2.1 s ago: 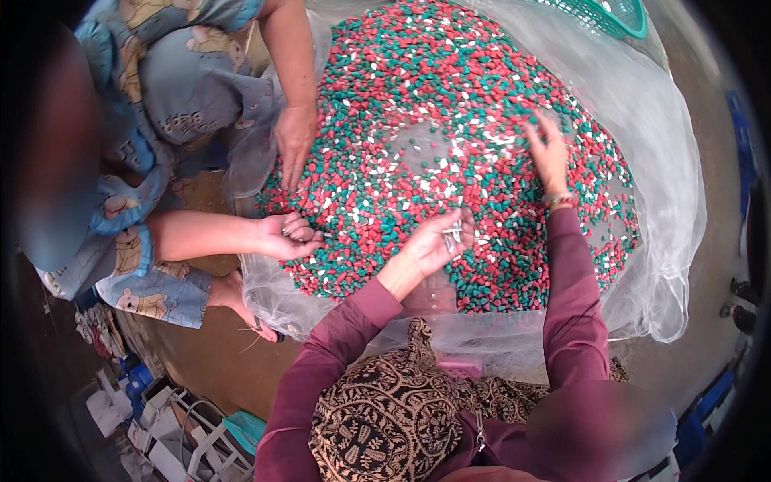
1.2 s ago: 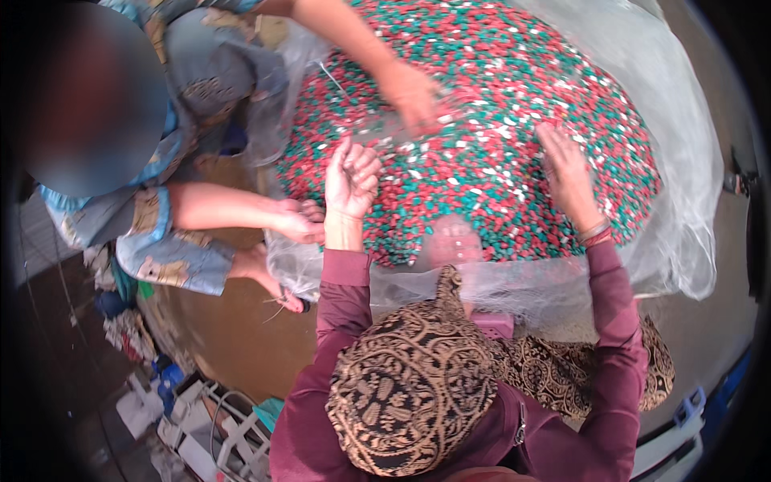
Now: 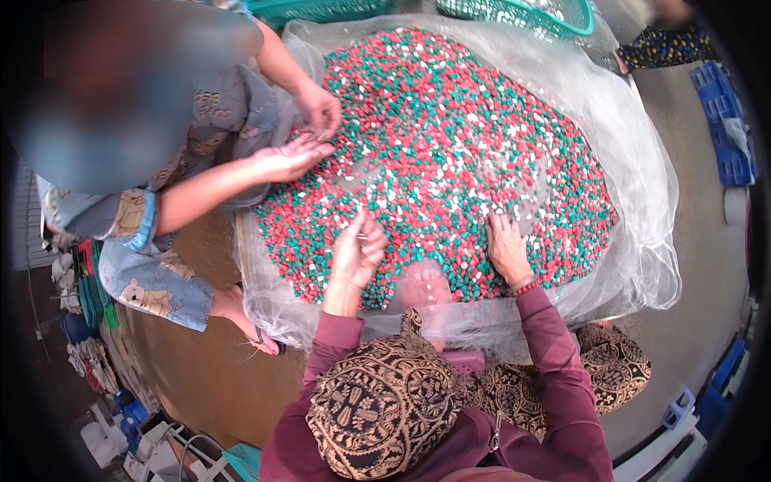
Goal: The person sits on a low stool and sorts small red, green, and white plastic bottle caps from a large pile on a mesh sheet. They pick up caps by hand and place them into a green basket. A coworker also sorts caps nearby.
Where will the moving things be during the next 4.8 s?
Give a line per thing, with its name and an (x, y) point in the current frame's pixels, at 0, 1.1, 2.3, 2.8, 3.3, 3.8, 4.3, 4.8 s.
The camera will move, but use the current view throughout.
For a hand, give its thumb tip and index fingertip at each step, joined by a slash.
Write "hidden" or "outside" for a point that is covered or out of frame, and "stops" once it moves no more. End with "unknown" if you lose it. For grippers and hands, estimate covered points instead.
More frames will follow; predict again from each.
white mesh sheet: (458, 181) (458, 181) (458, 181) (458, 181) (458, 181) (491, 180) (515, 185) (527, 212)
pile of red, green and white caps: (436, 169) (442, 170) (425, 175) (424, 173) (443, 166) (443, 166) (500, 180) (489, 185)
handful of small silver pieces: (363, 239) (385, 229) hidden hidden hidden hidden hidden hidden
left hand: (360, 211)/(364, 233) (380, 209)/(388, 222) (354, 153)/(359, 143) (490, 212)/(494, 189) (509, 314)/(536, 292) (536, 243)/(544, 234) (533, 324)/(553, 326) (606, 277)/(596, 296)
right hand: (488, 227)/(491, 215) (449, 220)/(439, 194) (522, 133)/(528, 119) (501, 231)/(504, 200) (620, 244)/(642, 216) (610, 218)/(630, 185) (668, 162)/(680, 136) (710, 184)/(703, 172)

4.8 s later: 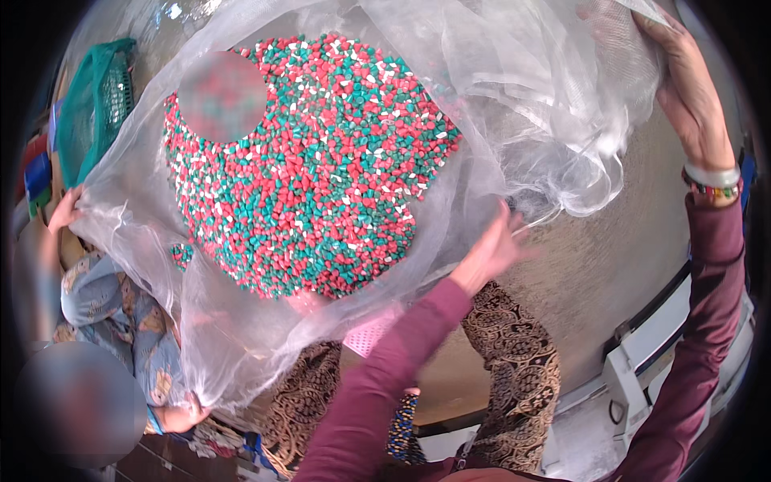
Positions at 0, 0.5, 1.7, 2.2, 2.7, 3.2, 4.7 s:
white mesh sheet: (349, 175) (350, 177) (338, 205) (364, 210) (407, 205) (399, 211) (408, 210)
pile of red, green and white caps: (304, 166) (288, 181) (149, 221) (217, 224) (298, 193) (251, 209) (304, 196)
left hand: (495, 203)/(508, 210) (481, 175)/(483, 169) unknown
right hand: (642, 16)/outside (664, 73)/(646, 59) unknown

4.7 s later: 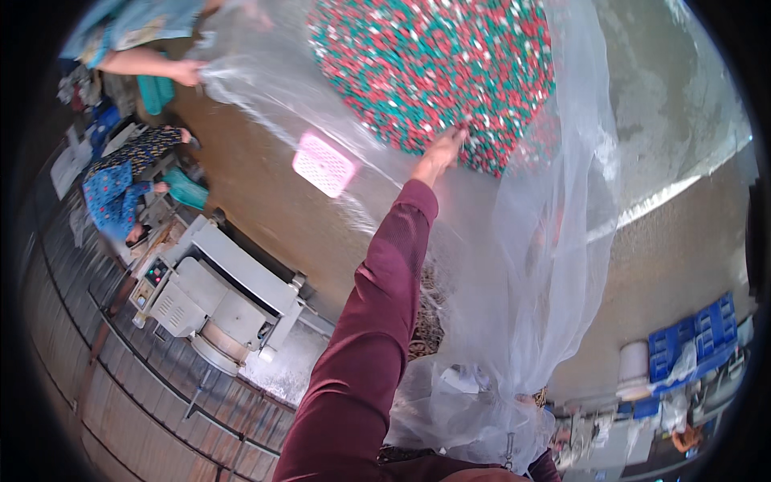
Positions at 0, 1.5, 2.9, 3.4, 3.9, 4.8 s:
white mesh sheet: (464, 181) (463, 168) (450, 213) (429, 215) (381, 176) (434, 184)
pile of red, green and white caps: (436, 72) (417, 42) stops
left hand: (468, 132)/(466, 138) (506, 295)/(535, 284) (521, 404)/(540, 376) (508, 390)/(519, 374) (512, 395)/(504, 371) (407, 192)/(394, 203)
right hand: (517, 411)/(510, 402) (498, 414)/(494, 400) (491, 460)/(491, 451) outside/(660, 478) (501, 304)/(489, 278) (462, 329)/(466, 321)

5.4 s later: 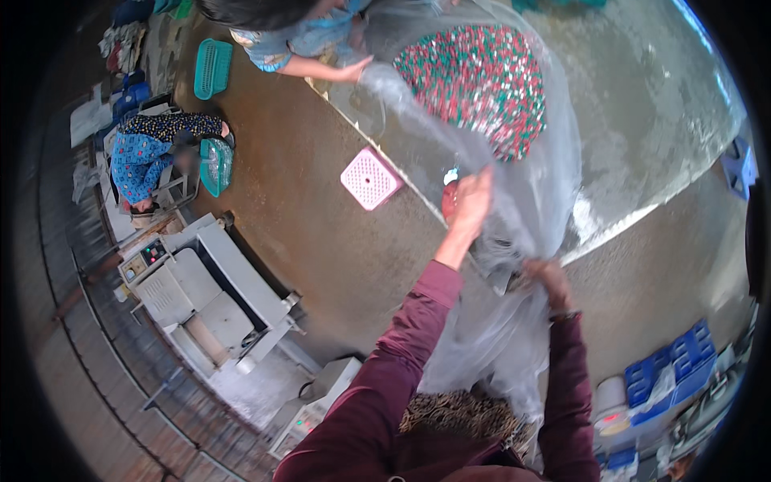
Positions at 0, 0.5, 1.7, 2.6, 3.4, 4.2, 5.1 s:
white mesh sheet: (494, 181) (476, 172) (433, 113) (422, 160) (403, 150) (429, 150) (407, 120)
pile of red, green and white caps: (476, 87) (477, 80) (476, 106) (467, 115) (472, 111) (462, 105) (422, 66)
left hand: (483, 176)/(485, 194) (455, 211)/(455, 228) (459, 200)/(431, 193) (368, 328)/(366, 311) (399, 308)/(403, 301) (375, 330)/(381, 325) (429, 158)/(416, 165)
right hand: (528, 259)/(527, 262) (535, 252)/(537, 262) (513, 247)/(512, 247) (494, 280)/(504, 270) (497, 223)/(504, 224) (506, 184)/(507, 178) (464, 208)/(477, 201)

